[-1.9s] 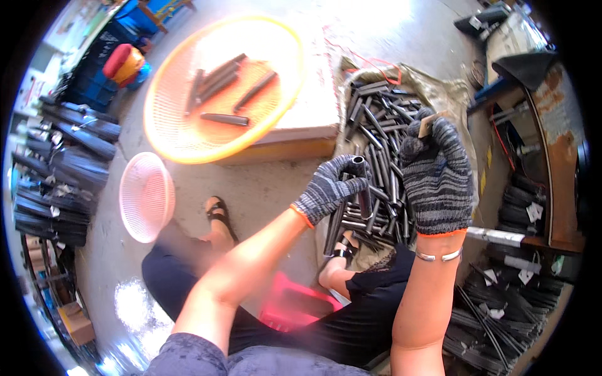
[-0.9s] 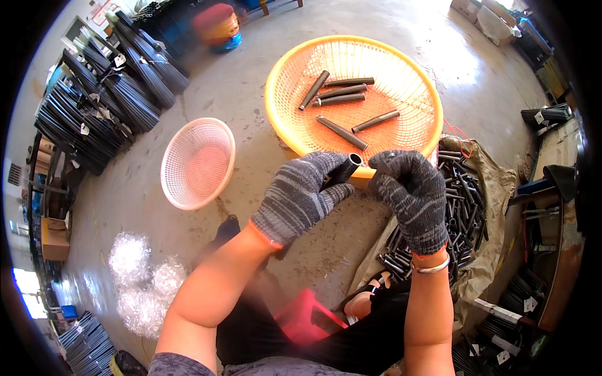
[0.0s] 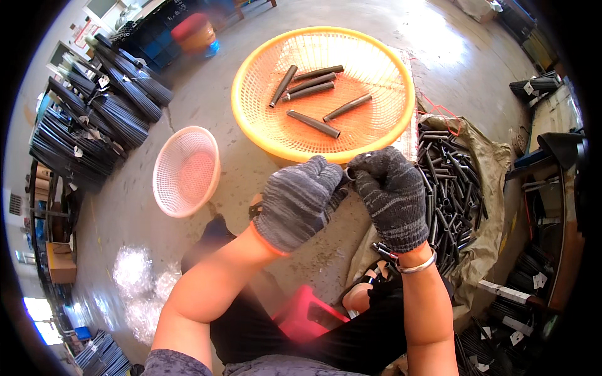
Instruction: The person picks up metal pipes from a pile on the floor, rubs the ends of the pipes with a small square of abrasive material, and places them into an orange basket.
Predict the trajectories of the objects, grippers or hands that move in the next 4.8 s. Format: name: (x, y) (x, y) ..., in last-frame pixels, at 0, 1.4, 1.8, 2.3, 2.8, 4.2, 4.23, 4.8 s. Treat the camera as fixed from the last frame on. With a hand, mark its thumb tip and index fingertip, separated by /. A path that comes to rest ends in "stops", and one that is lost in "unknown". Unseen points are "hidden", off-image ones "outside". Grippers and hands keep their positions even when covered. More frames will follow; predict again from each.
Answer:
small tan abrasive square: hidden (297, 241) (313, 228) (335, 210) (359, 190) (349, 187) (350, 186) (387, 160)
pair of short black pipes: (339, 186) (282, 160) (329, 184) (327, 178) (323, 198) (308, 224) (309, 224) (298, 211)
left hand: (339, 191)/(338, 176) (272, 123)/(272, 114) (316, 186)/(312, 177) (333, 202)/(340, 172) (334, 211)/(346, 192) (326, 234)/(341, 224) (326, 233)/(341, 224) (314, 215)/(327, 204)
right hand: (361, 176)/(361, 171) (308, 245)/(308, 235) (356, 189)/(356, 179) (365, 185)/(365, 172) (364, 189)/(372, 185) (360, 182)/(363, 177) (361, 182)/(363, 176) (418, 148)/(423, 148)

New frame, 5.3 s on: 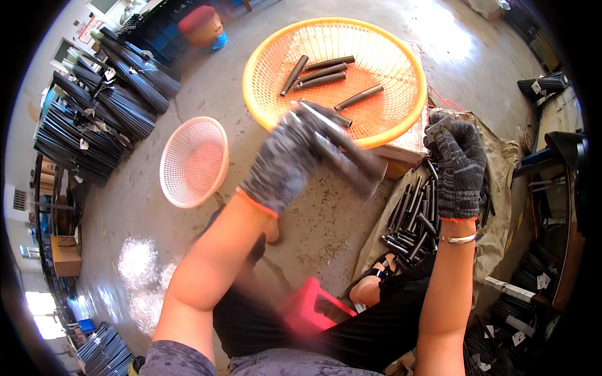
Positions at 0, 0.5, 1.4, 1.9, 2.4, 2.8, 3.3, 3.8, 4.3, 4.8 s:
small tan abrasive square: (430, 129) (446, 127) (525, 172) (532, 190) (511, 170) (480, 148) (344, 217) (332, 158) (366, 161) hidden
pair of short black pipes: (340, 150) (335, 84) stops
pair of short black pipes: hidden hidden hidden (394, 247) (392, 252) (403, 237) (330, 174) (299, 145) (340, 162) (348, 167)
left hand: (322, 124)/(333, 115) (302, 129)/(315, 122) (345, 234)/(348, 217) (382, 251)/(385, 234) (384, 262)/(383, 255) (387, 238)/(383, 228) (325, 169)/(327, 145) (320, 153)/(322, 131) (346, 183)/(349, 153) (351, 183)/(351, 159)
right hand: (440, 131)/(442, 127) (449, 130)/(451, 126) (534, 189)/(537, 180) (533, 207)/(532, 195) (519, 195)/(516, 181) (497, 154)/(487, 136) (351, 220)/(355, 208) (343, 175)/(347, 164) (373, 169)/(379, 160) (376, 160)/(374, 154)

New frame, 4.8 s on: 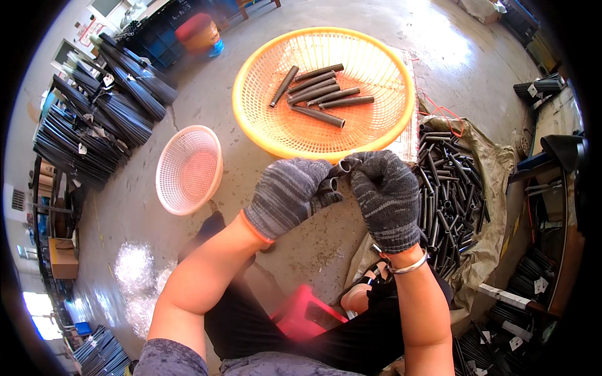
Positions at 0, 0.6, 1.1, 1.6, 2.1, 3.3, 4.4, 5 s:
small tan abrasive square: hidden hidden (346, 180) (411, 146) (329, 192) hidden (348, 177) (439, 141)
pair of short black pipes: (331, 179) (327, 179) (321, 208) (313, 179) (320, 176) (332, 188) (327, 196) (320, 192)
left hand: (335, 194)/(334, 171) (334, 194)/(336, 170) (323, 229)/(340, 214) (317, 207)/(332, 170) (335, 207)/(338, 159) (332, 191)/(333, 174) (332, 215)/(346, 194) (329, 211)/(343, 191)
right hand: (357, 172)/(355, 166) (351, 173)/(356, 170) (355, 170)/(360, 165) (411, 146)/(416, 143) (341, 191)/(340, 188) (353, 179)/(353, 173) (360, 173)/(360, 169) (449, 146)/(455, 140)

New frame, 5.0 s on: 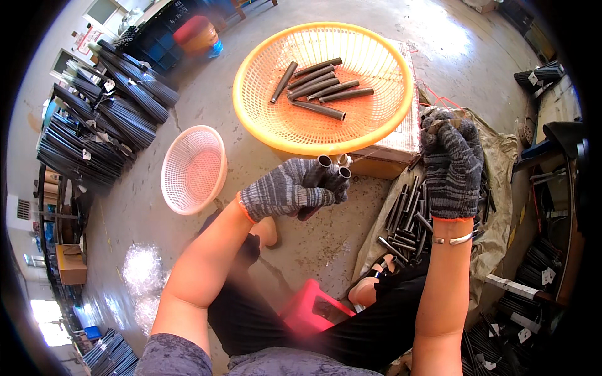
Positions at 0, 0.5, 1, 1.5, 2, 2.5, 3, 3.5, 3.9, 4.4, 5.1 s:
small tan abrasive square: (436, 126) (446, 123) (438, 123) (443, 122) (447, 116) (450, 132) (444, 130) (469, 132) (510, 146) (522, 179) (512, 181)
pair of short black pipes: (323, 185) (303, 184) (291, 116) (311, 117) stops
small pink plastic basket: (194, 170) (194, 170) (194, 170) (194, 170) (194, 170) (191, 171) (217, 160) (228, 161) stops
left hand: (330, 201)/(343, 181) (322, 173)/(328, 166) (239, 122)/(270, 115) (286, 144)/(281, 124) (208, 165)/(206, 158) (221, 216)/(213, 208) (230, 223)/(228, 207) (223, 226)/(225, 215) (261, 215)/(271, 201) (387, 246)/(388, 243) (385, 249)/(391, 240)
right hand: (447, 130)/(452, 124) (453, 129)/(456, 121) (446, 128)/(444, 119) (449, 126)/(444, 119) (451, 121)/(445, 112) (458, 136)/(450, 128) (452, 133)/(445, 126) (479, 140)/(472, 128) (514, 157)/(509, 147) (526, 197)/(526, 185) (522, 194)/(517, 178)

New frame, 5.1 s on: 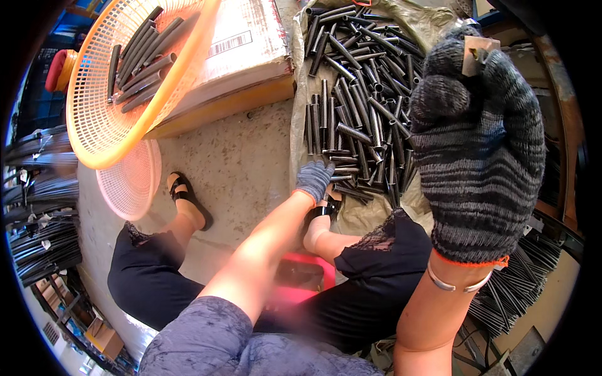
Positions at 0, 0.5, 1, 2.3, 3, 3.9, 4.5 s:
small tan abrasive square: (480, 55) (467, 52) (367, 20) (106, 154) hidden hidden (188, 27)
pair of short black pipes: (337, 175) (350, 190) (352, 176) (115, 203) (128, 176) (133, 184) (157, 193)
left hand: (324, 177)/(327, 164) (347, 197)/(347, 191) (354, 193)/(356, 175) (124, 197)/(115, 163) (149, 197)/(134, 163) (155, 209)/(155, 175) (181, 219)/(185, 194)
right hand: (512, 87)/(489, 50) (500, 82)/(477, 42) (393, 29)/(370, 20) (113, 157)/(105, 144) (142, 165)/(122, 156) (158, 162)/(146, 153) (185, 46)/(197, 38)

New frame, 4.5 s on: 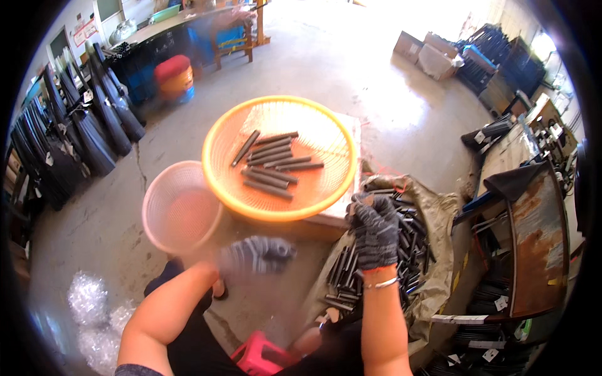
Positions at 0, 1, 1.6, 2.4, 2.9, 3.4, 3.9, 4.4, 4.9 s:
small tan abrasive square: (365, 201) hidden hidden (355, 217) (386, 204) (361, 213) (332, 223) (299, 233) (328, 220)
pair of short black pipes: (277, 251) (284, 237) (288, 242) (280, 245) (264, 253) (276, 241) (279, 235) (279, 237) (286, 243)
left hand: (284, 273)/(290, 261) (294, 256)/(294, 233) (293, 248)/(300, 232) (282, 259)/(294, 244) (282, 261)/(293, 242) (291, 253)/(298, 230) (290, 260)/(291, 229) (290, 254)/(288, 236) (284, 246)/(287, 235)
right hand: (361, 207)/(365, 207) (306, 244)/(307, 236) (306, 238)/(306, 232) (365, 215)/(372, 209) (393, 202)/(396, 197) (297, 247)/(298, 241) (304, 240)/(303, 239) (306, 237)/(308, 230) (300, 234)/(303, 231)

